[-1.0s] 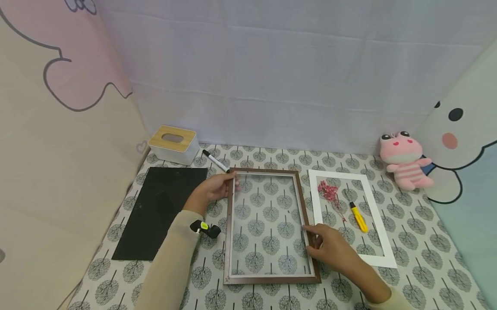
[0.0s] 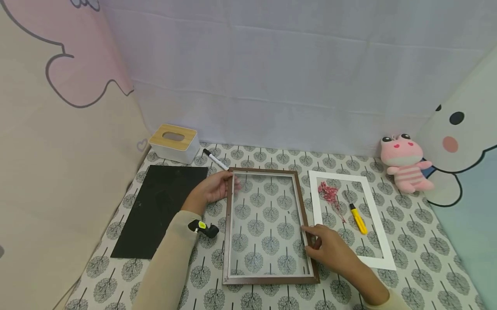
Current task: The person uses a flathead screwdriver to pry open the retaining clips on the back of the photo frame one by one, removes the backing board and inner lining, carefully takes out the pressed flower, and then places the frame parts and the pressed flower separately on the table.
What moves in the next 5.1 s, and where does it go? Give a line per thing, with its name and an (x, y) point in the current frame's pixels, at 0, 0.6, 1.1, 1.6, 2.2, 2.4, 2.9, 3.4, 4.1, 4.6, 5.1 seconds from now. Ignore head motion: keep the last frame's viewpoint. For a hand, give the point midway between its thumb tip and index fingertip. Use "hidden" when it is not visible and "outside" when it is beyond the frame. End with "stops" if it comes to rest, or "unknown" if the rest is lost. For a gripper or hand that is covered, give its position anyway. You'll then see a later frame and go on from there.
clear plastic sheet: (269, 225) (268, 225) (268, 224) (268, 223) (269, 226) (270, 227) (272, 227) (274, 217) (277, 212) stops
left hand: (233, 175) (233, 176) (233, 175) (237, 173) (244, 177) (241, 177) (245, 183) (242, 172) (244, 179) (244, 183) (242, 185)
right hand: (301, 239) (301, 238) (301, 236) (301, 238) (302, 244) (302, 246) (301, 248) (305, 241) (312, 240) stops

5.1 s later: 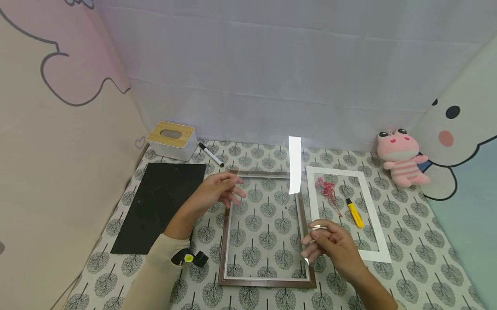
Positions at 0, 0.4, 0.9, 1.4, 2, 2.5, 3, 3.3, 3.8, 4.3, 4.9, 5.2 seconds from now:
brown wooden photo frame: (266, 227) (266, 227) (266, 227) (266, 227) (266, 227) (266, 227) (266, 227) (266, 227) (266, 233) (267, 242) (263, 248) (263, 249)
clear plastic sheet: (274, 206) (274, 205) (273, 206) (271, 215) (269, 222) (276, 223) (327, 214) (313, 197) (281, 170) (268, 175) (263, 176) (259, 177)
left hand: (239, 181) (237, 180) (239, 185) (238, 191) (234, 185) (243, 196) (229, 194) (229, 195) (229, 205) (229, 219) (228, 216) (228, 215)
right hand: (309, 232) (309, 232) (306, 232) (294, 243) (286, 232) (302, 229) (328, 201) (310, 185) (286, 164) (273, 174) (266, 176) (265, 180)

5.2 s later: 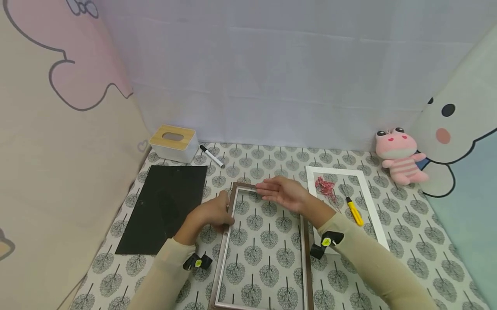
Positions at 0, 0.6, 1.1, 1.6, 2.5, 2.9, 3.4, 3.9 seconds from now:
brown wooden photo frame: (265, 248) (263, 240) (263, 237) (263, 237) (263, 237) (261, 236) (261, 236) hidden
left hand: (229, 215) (227, 207) (226, 205) (226, 210) (227, 209) stops
right hand: (265, 180) (282, 186) (286, 203) (288, 205) (295, 206) stops

